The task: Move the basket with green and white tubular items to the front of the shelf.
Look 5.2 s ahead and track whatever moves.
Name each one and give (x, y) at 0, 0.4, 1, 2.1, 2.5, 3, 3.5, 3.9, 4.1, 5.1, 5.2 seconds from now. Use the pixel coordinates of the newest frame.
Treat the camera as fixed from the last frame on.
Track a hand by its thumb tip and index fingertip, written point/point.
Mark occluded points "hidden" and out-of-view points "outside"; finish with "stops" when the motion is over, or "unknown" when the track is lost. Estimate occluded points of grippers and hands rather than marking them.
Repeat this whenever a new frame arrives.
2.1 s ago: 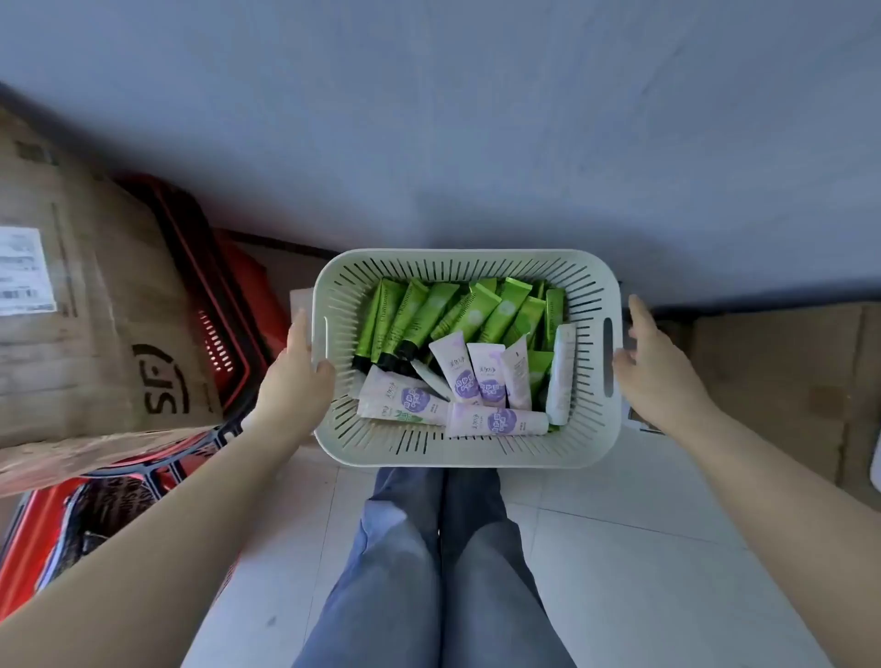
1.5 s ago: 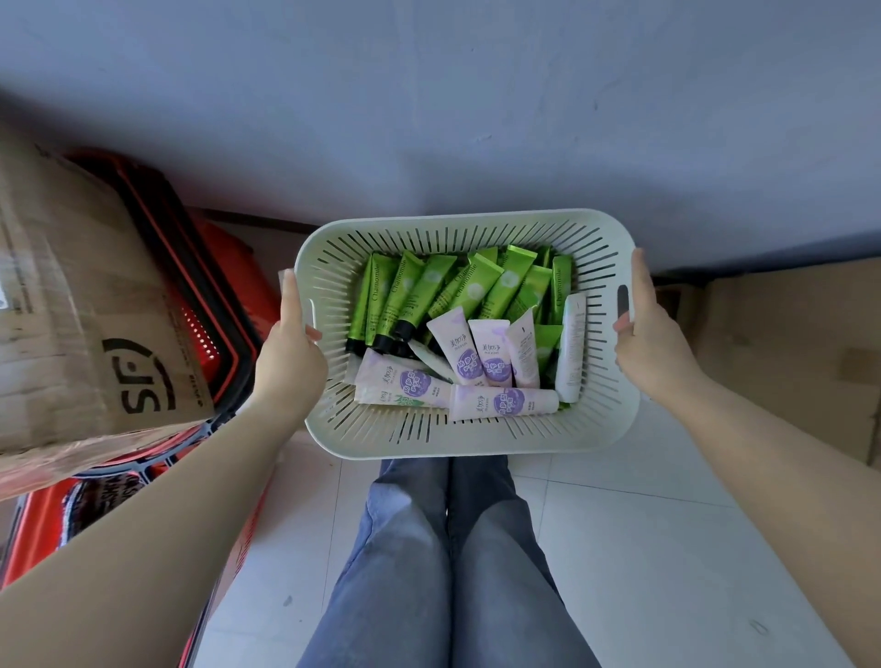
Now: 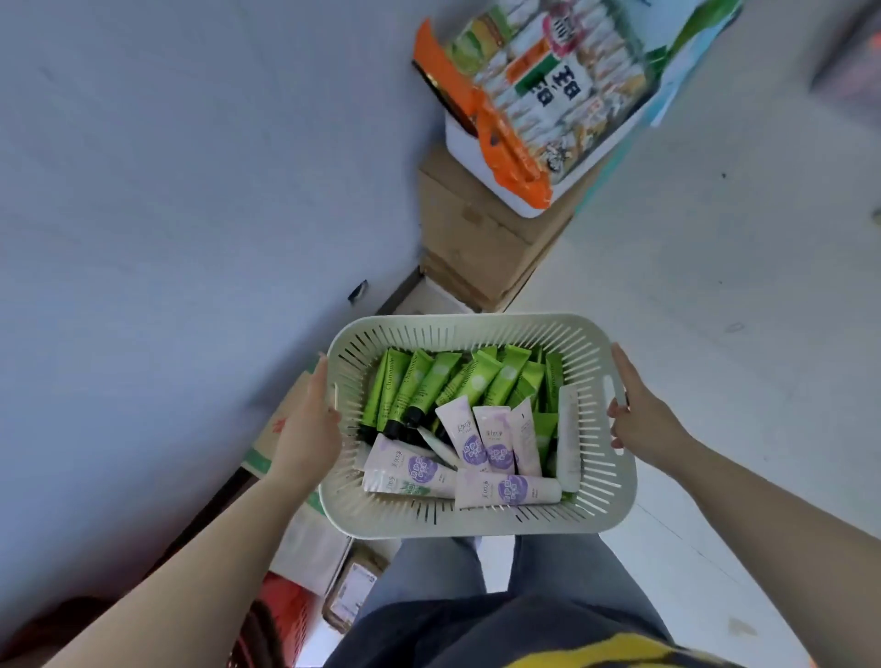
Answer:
pale green slotted basket: (476, 426) (636, 421) outside outside outside outside outside outside outside outside outside
left hand: (333, 420)/(324, 354) (497, 360)/(506, 304) (783, 296)/(826, 246) outside outside outside outside outside outside outside outside
right hand: (616, 408)/(610, 340) (790, 451)/(800, 378) outside outside outside outside outside outside outside outside outside

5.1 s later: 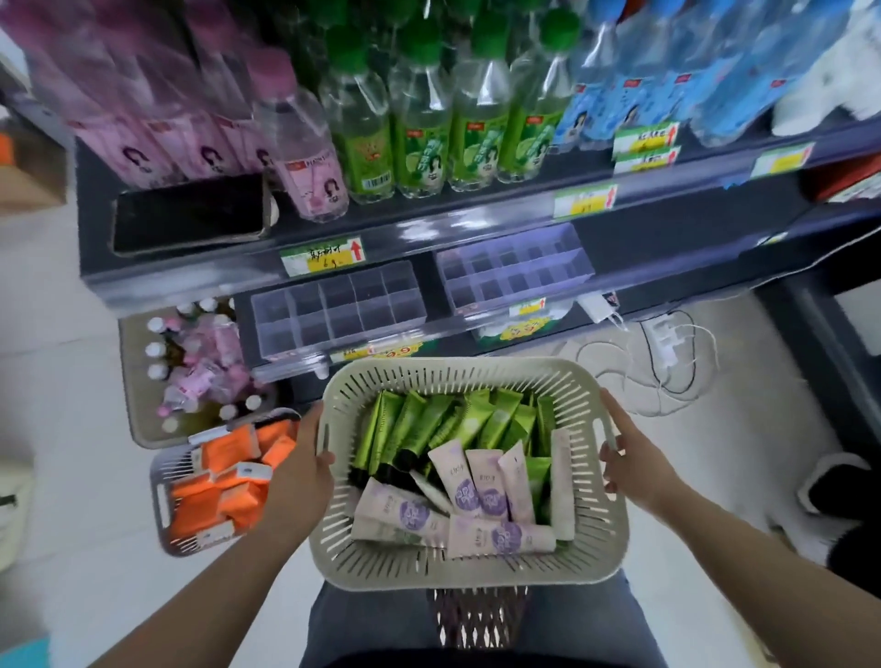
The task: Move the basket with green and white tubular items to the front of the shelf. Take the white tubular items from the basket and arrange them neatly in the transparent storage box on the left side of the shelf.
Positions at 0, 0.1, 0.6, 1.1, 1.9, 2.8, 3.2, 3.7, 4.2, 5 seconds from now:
pale green slotted basket: (468, 472) (472, 461) (478, 434) (465, 420) (459, 408) (456, 392) stops
white tube with purple label: (402, 510) (402, 510) (402, 510) (402, 510) (402, 510) (402, 510) (402, 510) (402, 510) (402, 510) (434, 438)
white tube with purple label: (500, 537) (500, 537) (500, 537) (500, 537) (500, 537) (500, 537) (500, 537) (500, 537) (500, 537) (474, 439)
left hand: (320, 460)/(325, 405) (327, 463)/(331, 405) (382, 447)/(373, 408) (376, 434)/(377, 397) (375, 417)/(375, 389) (389, 428)/(377, 400) (403, 432)/(392, 405) (427, 429)/(424, 440) (414, 425)/(413, 432) (410, 429)/(409, 437)
right hand: (610, 452)/(592, 386) (604, 431)/(588, 372) (570, 387)/(556, 348) (540, 383)/(531, 354) (529, 375)/(521, 348) (528, 389)/(526, 360) (517, 395)/(519, 366) (488, 414)/(480, 407) (466, 424)/(459, 420) (465, 436)/(464, 435)

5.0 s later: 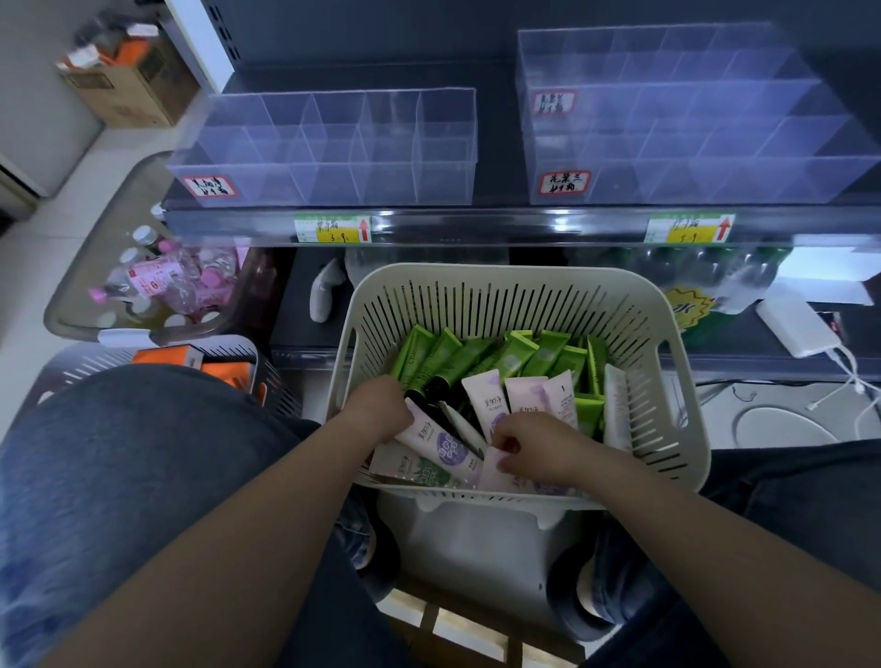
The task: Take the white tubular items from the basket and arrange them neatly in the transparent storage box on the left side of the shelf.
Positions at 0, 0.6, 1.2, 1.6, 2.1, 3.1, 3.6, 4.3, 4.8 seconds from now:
white tube with purple label: (438, 442) (448, 428) (400, 391) (310, 294) (178, 137) (161, 19) (192, 63) (204, 76) (195, 74)
white tube with purple label: (516, 472) (537, 460) (505, 435) (415, 301) (291, 124) (235, 18) (246, 58) (258, 78) (249, 70)
left hand: (400, 411)/(391, 422) (424, 403)/(418, 397) (381, 355)/(381, 355) (283, 245)/(278, 240) (130, 58)/(139, 63) outside outside outside/(176, 2) outside
right hand: (499, 458)/(497, 456) (518, 439)/(516, 429) (504, 387)/(508, 392) (424, 252)/(420, 245) (308, 72)/(299, 62) outside (249, 11)/(246, 7) (252, 28)/(248, 25) outside

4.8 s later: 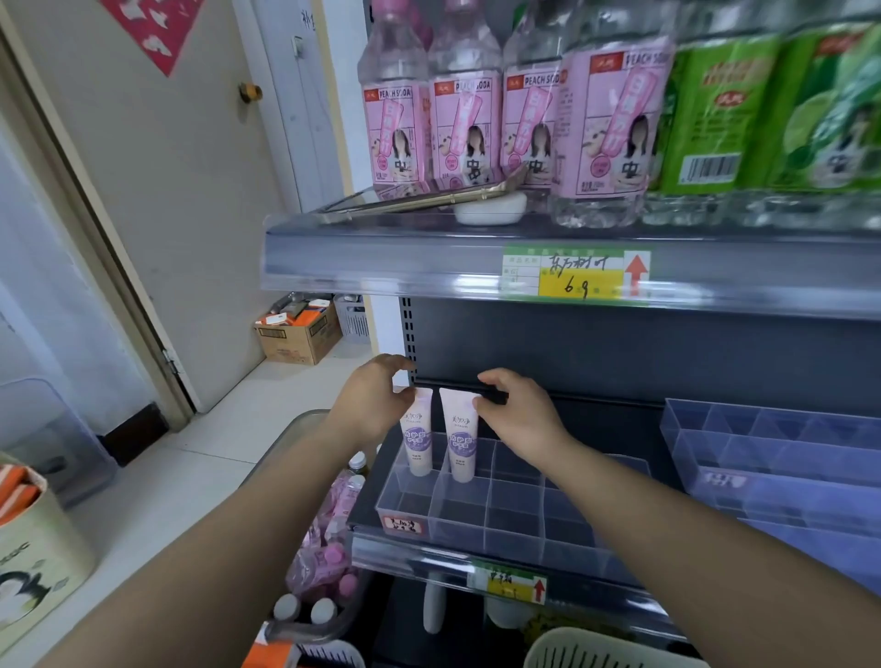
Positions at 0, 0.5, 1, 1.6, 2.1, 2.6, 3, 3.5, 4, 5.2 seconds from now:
white tube with purple label: (461, 434) (452, 420) (443, 407) stops
white tube with purple label: outside outside outside outside outside outside outside outside outside (530, 448)
white tube with purple label: outside outside outside outside outside outside outside outside outside (597, 449)
left hand: (408, 385)/(414, 361) (492, 447)/(489, 380) (643, 621)/(624, 505) outside outside outside outside outside (552, 601)/(556, 595) (509, 409)/(518, 407)
right hand: (478, 396)/(476, 374) (533, 462)/(543, 393) (684, 633)/(691, 521) outside outside outside outside outside (647, 616)/(646, 626) (622, 402)/(612, 411)

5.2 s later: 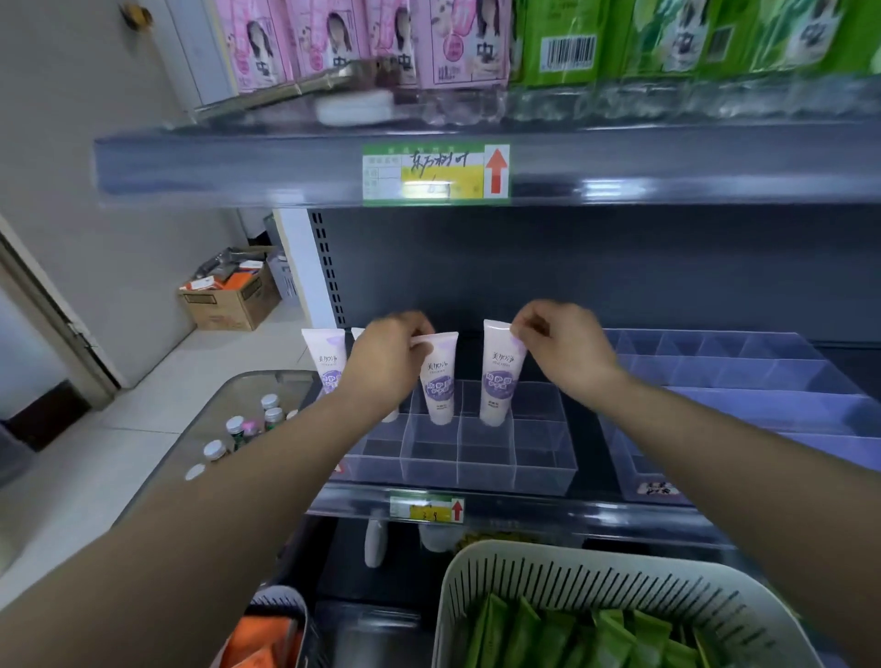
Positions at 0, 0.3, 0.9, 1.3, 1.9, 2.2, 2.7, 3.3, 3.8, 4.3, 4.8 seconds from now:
white tube with purple label: (500, 372) (496, 388) stops
left hand: (418, 342)/(427, 339) (419, 349)/(427, 346) (416, 346)/(427, 327) (438, 349)/(446, 314) (508, 399)/(497, 326) (545, 458)/(535, 373) (608, 620)/(587, 520) outside/(563, 660) outside outside outside
right hand: (524, 325)/(515, 335) (514, 341)/(507, 350) (508, 352)/(502, 340) (513, 350)/(511, 312) (548, 414)/(547, 331) (577, 483)/(577, 385) (640, 643)/(631, 519) outside/(650, 625) outside outside outside

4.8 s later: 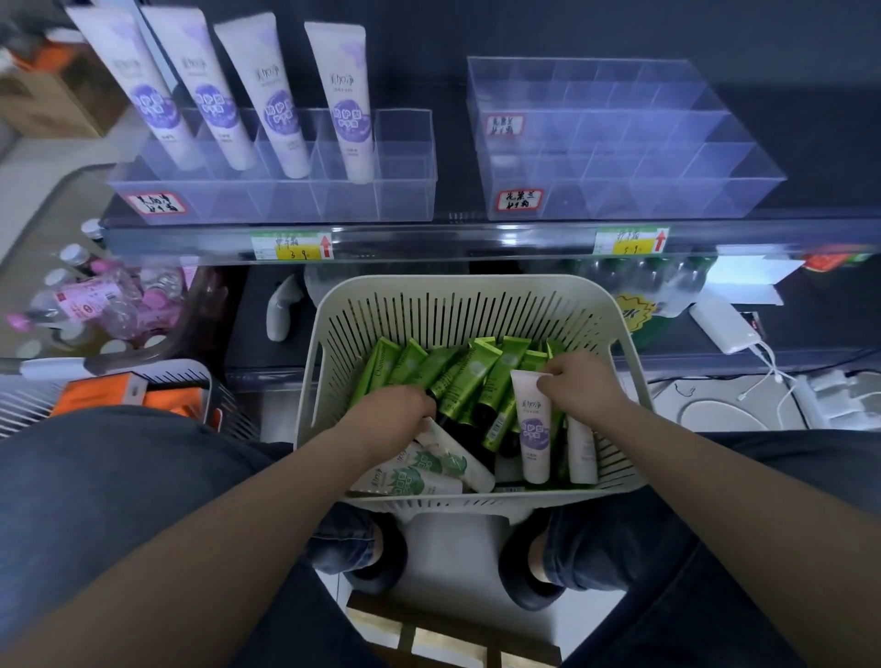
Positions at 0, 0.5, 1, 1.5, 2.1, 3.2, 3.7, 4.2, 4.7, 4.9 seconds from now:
white tube with purple label: (533, 426) (507, 372) (457, 262) (414, 87) (400, 18) (384, 82) stops
white tube with green label: (453, 456) (403, 427) (259, 286) outside outside (62, 59) (68, 67) (29, 51) stops
left hand: (424, 415)/(422, 420) (409, 376)/(412, 375) (277, 219)/(301, 222) outside outside (52, 38)/(86, 36) (53, 54)/(74, 21) (80, 39)/outside (216, 96)/outside (301, 189)/(277, 83)
right hand: (547, 382)/(554, 398) (527, 321)/(515, 333) (492, 195)/(473, 203) outside outside (407, 32)/(389, 24) (402, 16)/(393, 1) outside (392, 75)/outside (412, 150)/(417, 29)

